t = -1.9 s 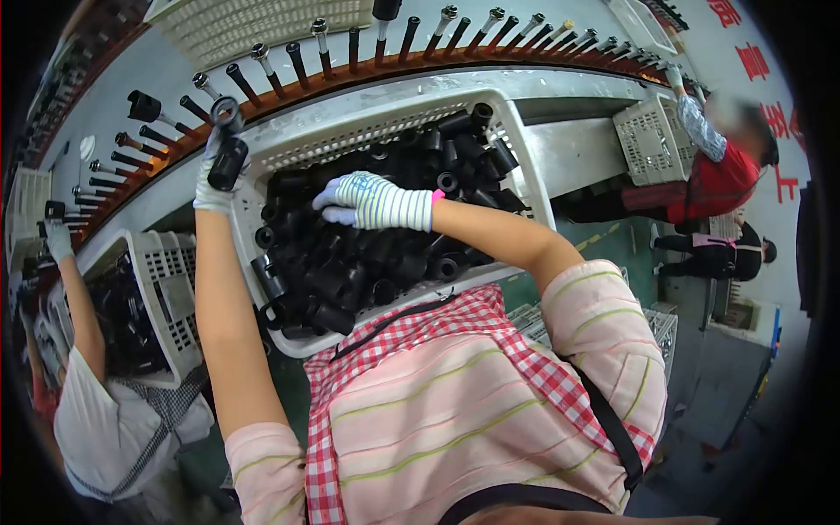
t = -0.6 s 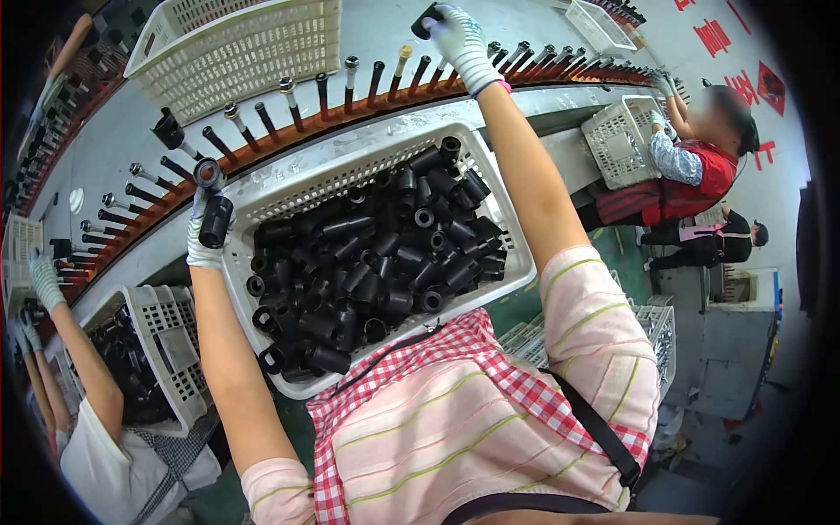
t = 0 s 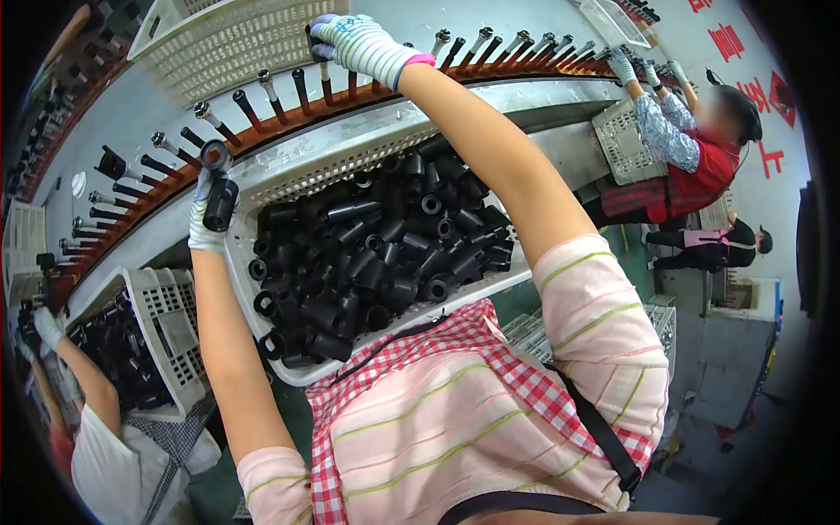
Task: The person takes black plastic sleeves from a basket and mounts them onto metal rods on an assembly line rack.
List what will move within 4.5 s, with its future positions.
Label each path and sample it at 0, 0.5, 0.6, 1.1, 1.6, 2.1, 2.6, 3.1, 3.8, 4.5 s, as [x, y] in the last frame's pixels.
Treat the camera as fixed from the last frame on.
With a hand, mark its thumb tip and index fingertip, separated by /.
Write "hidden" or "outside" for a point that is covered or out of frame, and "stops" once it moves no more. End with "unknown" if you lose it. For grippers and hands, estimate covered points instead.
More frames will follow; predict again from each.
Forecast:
black plastic sleeve: [316, 39] [222, 85] [222, 85] [222, 85] [222, 85] [222, 85] [222, 85] [222, 85] hidden hidden
black plastic sleeve: hidden hidden [258, 281] [332, 92] [338, 35] [274, 62] stops
black plastic sleeve: hidden hidden hidden [257, 261] [257, 261] [255, 258] [374, 177] [388, 12] [268, 54] [170, 121]
right hand: [315, 47]/[316, 32] [274, 317]/[264, 300] [275, 320]/[265, 302] [339, 116]/[338, 111] [337, 44]/[337, 32] [266, 275]/[252, 247] [366, 200]/[367, 163] [377, 36]/[387, 12] [243, 79]/[250, 63] [336, 301]/[313, 280]

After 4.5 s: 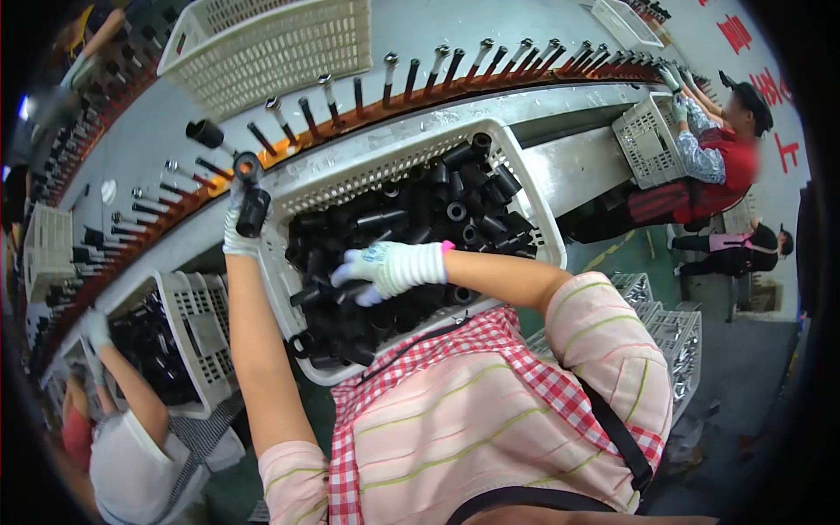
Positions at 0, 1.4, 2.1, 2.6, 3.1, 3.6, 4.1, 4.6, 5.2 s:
black plastic sleeve: [247, 167] [247, 90] [133, 201] [133, 201] [133, 201] hidden hidden hidden hidden
black plastic sleeve: [252, 213] [244, 148] [236, 343] hidden hidden hidden hidden hidden hidden
black plastic sleeve: hidden [542, 26] [109, 213] stops
black plastic sleeve: hidden hidden hidden hidden hidden hidden hidden [275, 216] [212, 115]
left hand: [237, 181]/[251, 184] [250, 107]/[248, 99] [215, 327]/[211, 317] [295, 349]/[294, 325] [261, 316]/[263, 298] [301, 287]/[301, 274] [308, 275]/[306, 269] [275, 230]/[277, 221] [223, 114]/[221, 107]
right hand: [365, 303]/[343, 283] [506, 27]/[517, 26] [408, 52]/[418, 27] [345, 366]/[315, 341] [359, 318]/[351, 301] [361, 300]/[360, 281] [353, 274]/[360, 256] stops

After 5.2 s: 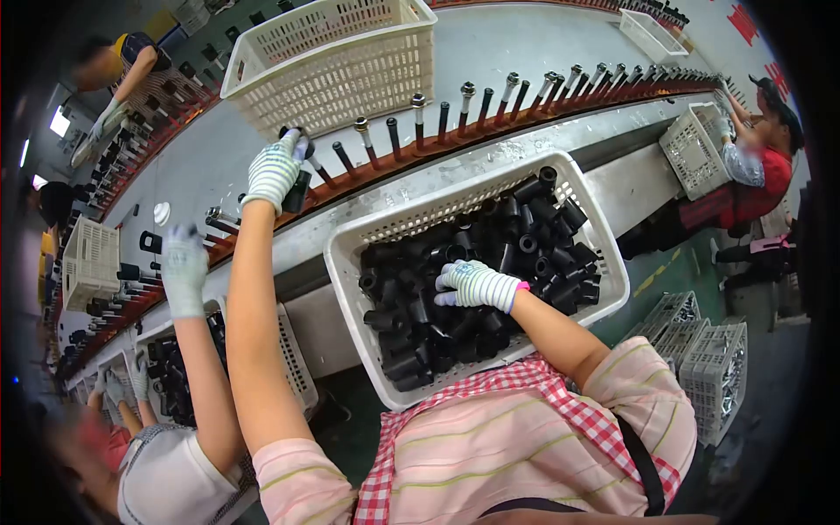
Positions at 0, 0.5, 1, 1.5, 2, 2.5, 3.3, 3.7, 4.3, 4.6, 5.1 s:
black plastic sleeve: [294, 139] [257, 162] [257, 162] [257, 162] [257, 162] hidden hidden hidden hidden hidden hidden
black plastic sleeve: [295, 192] [414, 95] [434, 80] [355, 135] [198, 267] [198, 267] [198, 267] [198, 267] hidden hidden hidden
black plastic sleeve: hidden hidden hidden [428, 256] [423, 239] [476, 262] [327, 155] [256, 209] stops
black plastic sleeve: hidden hidden hidden hidden [458, 269] [451, 290] [316, 187] [382, 138] [459, 105] [414, 123] [186, 265]
left hand: [303, 140]/[298, 133] [385, 121]/[387, 109] [421, 80]/[408, 73] [364, 139]/[344, 119] [397, 234]/[391, 222] [452, 258]/[450, 256] [310, 129]/[296, 120] [351, 127]/[346, 117] [423, 77]/[411, 71] [388, 113]/[378, 99] [407, 306]/[392, 292]
right hand: [440, 301]/[443, 288] [448, 309]/[442, 291] [448, 306]/[442, 293] [435, 252]/[431, 251] [445, 248]/[431, 240] [458, 232]/[448, 219] [409, 300]/[400, 276] [421, 348]/[394, 314] [447, 355]/[417, 338] [429, 333]/[408, 309] [441, 305]/[422, 281]

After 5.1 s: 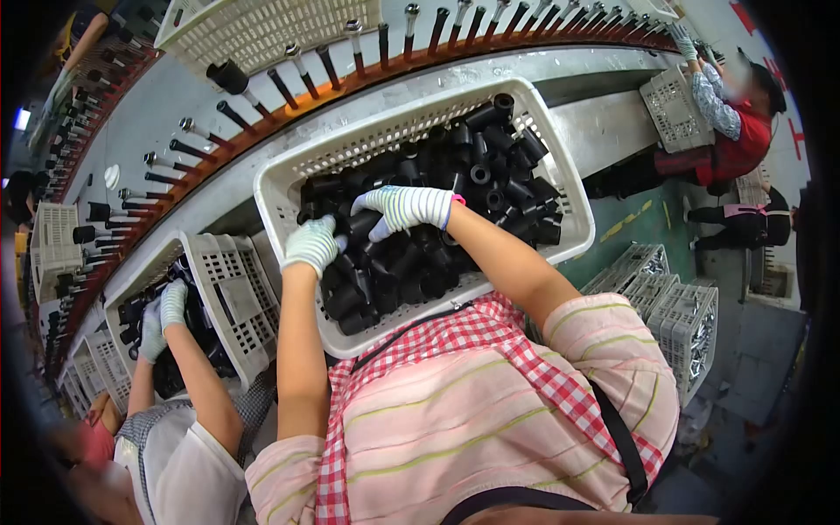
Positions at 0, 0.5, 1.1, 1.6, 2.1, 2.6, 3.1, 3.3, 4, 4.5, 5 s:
black plastic sleeve: hidden [345, 98] [305, 19] [102, 196] [102, 196] [102, 196] [102, 196] [102, 196] [102, 196] hidden hidden
black plastic sleeve: hidden [373, 195] [367, 191] [338, 149] [346, 118] [341, 3] [260, 48] stops
black plastic sleeve: hidden hidden hidden [373, 133] [408, 110] [391, 124] [384, 119] [392, 118] [397, 1] [314, 32] [241, 64]
left hand: [345, 243]/[329, 229] [347, 107]/[338, 95] [311, 22]/[306, 15] [315, 100]/[303, 72] [355, 123]/[341, 123] [353, 12]/[340, 7] [368, 139]/[355, 114] [392, 232]/[393, 208] [391, 203]/[393, 188] [382, 176]/[377, 177] [341, 152]/[336, 148]
right hand: [378, 241]/[359, 215] [383, 212]/[376, 181] [371, 209]/[365, 176] [382, 150]/[362, 129] [408, 109]/[400, 100] [394, 116]/[388, 110] [396, 114]/[402, 103] [408, 109]/[407, 102] outside [305, 43]/[292, 13] [405, 231]/[390, 222]

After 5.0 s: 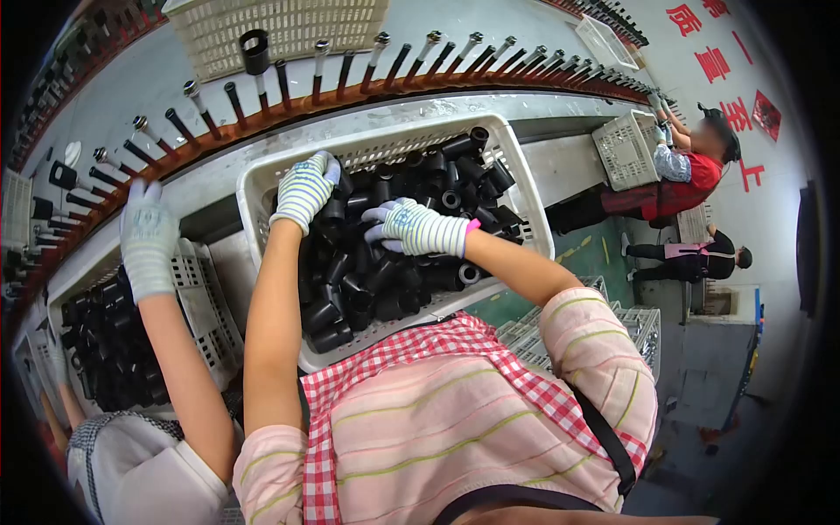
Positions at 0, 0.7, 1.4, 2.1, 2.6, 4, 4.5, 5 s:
black plastic sleeve: hidden [407, 25] [296, 37] [296, 37] [296, 37] hidden hidden hidden
black plastic sleeve: hidden hidden hidden outside [360, 27] [56, 162] stops
black plastic sleeve: hidden hidden hidden hidden hidden [394, 27] [326, 35] [326, 35]
left hand: [334, 161]/[325, 158] [334, 172]/[325, 166] [332, 189]/[324, 184] [329, 195]/[323, 188] [326, 194]/[321, 188] [331, 194]/[324, 188] stops
right hand: [387, 246]/[372, 236] [409, 25]/[413, 16] [373, 232]/[367, 225] [461, 39]/[460, 36] [358, 32]/[361, 24] [400, 15]/[396, 14] [400, 214]/[387, 205] [487, 36]/[493, 37]

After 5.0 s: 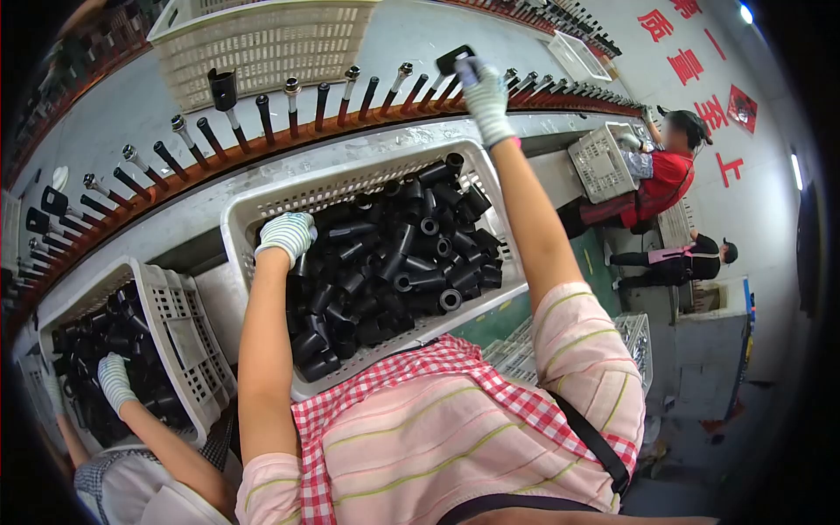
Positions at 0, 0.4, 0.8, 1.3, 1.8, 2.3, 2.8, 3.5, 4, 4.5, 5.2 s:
black plastic sleeve: [454, 59] [409, 53] [361, 58] [361, 58] [361, 58] [361, 58] [361, 58] [361, 58] hidden hidden hidden
pair of black plastic sleeves: hidden [308, 188] [229, 175] [237, 174] [232, 173] [221, 178] stops
black plastic sleeve: hidden hidden hidden hidden [456, 56] [397, 55] [340, 59] stops
black plastic sleeve: hidden hidden hidden hidden hidden hidden hidden [411, 84] [399, 48] [329, 62] [329, 62]
left hand: [312, 231]/[307, 225] [285, 167]/[293, 168] [208, 176]/[217, 171] [219, 170]/[230, 173] [213, 171]/[224, 175] [202, 178]/[216, 185] stops
right hand: [459, 63]/[465, 63] [408, 53]/[412, 48] [325, 170]/[329, 165] [319, 233]/[310, 226] [463, 57]/[463, 52] [398, 54]/[398, 46] [276, 227]/[293, 220] [420, 89]/[419, 67] [396, 55]/[387, 47] [292, 247]/[290, 231] [470, 52]/[471, 43]

